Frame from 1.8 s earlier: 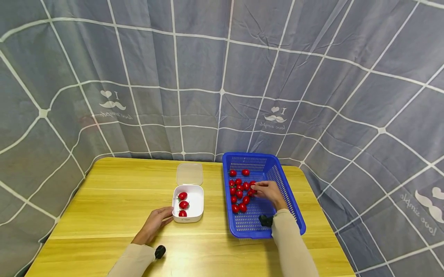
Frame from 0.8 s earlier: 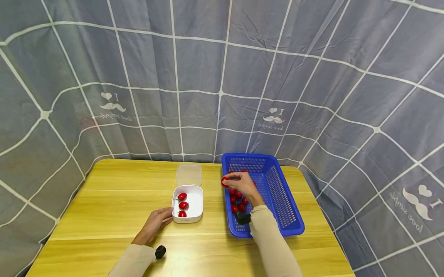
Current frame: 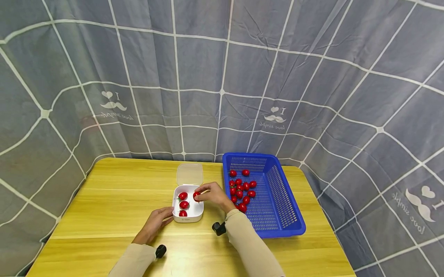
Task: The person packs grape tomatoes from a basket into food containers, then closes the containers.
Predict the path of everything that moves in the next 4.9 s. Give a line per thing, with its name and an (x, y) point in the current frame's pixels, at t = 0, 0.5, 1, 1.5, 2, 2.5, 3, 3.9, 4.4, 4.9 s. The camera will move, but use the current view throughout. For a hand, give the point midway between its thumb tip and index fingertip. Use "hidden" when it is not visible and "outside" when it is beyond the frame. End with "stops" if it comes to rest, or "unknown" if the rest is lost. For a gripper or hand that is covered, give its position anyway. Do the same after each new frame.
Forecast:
red grape tomato: (197, 196) (187, 205) (188, 206) (189, 213) stops
right hand: (192, 197) (186, 206) (184, 209) (186, 205) (209, 187) (232, 186) (241, 198) (241, 209) (236, 212) (237, 204)

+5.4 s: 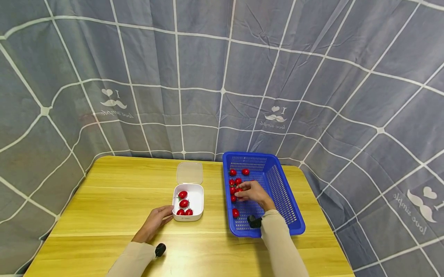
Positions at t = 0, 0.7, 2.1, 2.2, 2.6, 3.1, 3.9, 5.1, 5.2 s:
red grape tomato: (238, 192) (225, 184) (194, 198) (194, 198) (194, 200) (198, 202) stops
right hand: (233, 193) (220, 185) (191, 200) (190, 200) (193, 196) (207, 187) (231, 192) (232, 213) (231, 213)

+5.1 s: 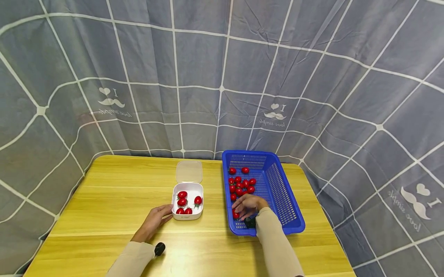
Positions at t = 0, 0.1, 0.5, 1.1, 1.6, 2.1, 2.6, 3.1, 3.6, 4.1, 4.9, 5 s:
red grape tomato: (235, 215) (235, 215) (236, 215) (236, 206) (235, 198) (231, 193) (216, 190) (201, 193) (195, 197) (189, 203) stops
right hand: (232, 211) (231, 212) (231, 213) (232, 204) (231, 195) (227, 189) (211, 191) (195, 194) (190, 197) (192, 195) (218, 179) (222, 179)

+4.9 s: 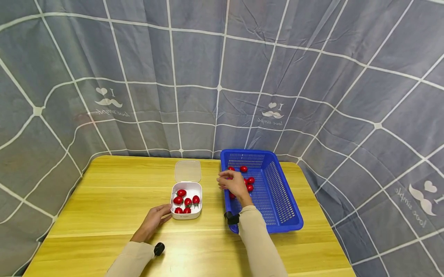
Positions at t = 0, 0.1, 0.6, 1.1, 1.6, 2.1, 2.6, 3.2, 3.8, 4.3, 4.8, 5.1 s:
red grape tomato: (232, 196) (232, 196) (232, 196) (232, 196) (233, 200) (233, 199) (234, 193) (232, 182) (216, 182) (201, 191) (198, 199) (197, 200)
right hand: (216, 178) (220, 178) (231, 183) (234, 196) (230, 201) (229, 200) (231, 191) (230, 179) (212, 183) (197, 193) (193, 201) (192, 202)

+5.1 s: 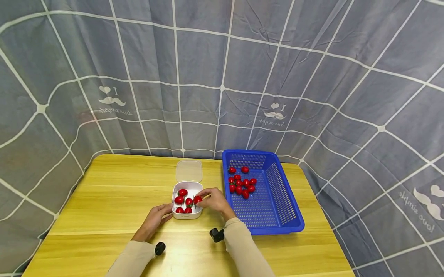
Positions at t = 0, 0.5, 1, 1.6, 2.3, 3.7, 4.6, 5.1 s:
red grape tomato: (198, 200) (196, 209) stops
red grape tomato: (246, 195) (246, 195) (246, 195) (246, 195) (245, 196) (242, 189) (223, 182) (204, 187)
right hand: (194, 202) (199, 194) (220, 180) (241, 184) (244, 194) (239, 189) (220, 182) (200, 188)

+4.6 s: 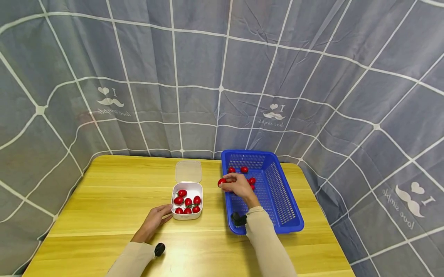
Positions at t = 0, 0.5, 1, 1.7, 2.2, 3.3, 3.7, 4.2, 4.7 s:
red grape tomato: (222, 182) (203, 188) (190, 197) (181, 201) (178, 203) stops
right hand: (219, 183) (199, 189) (185, 199) (178, 203) (191, 188) (231, 177) (233, 185) (227, 190) (228, 191)

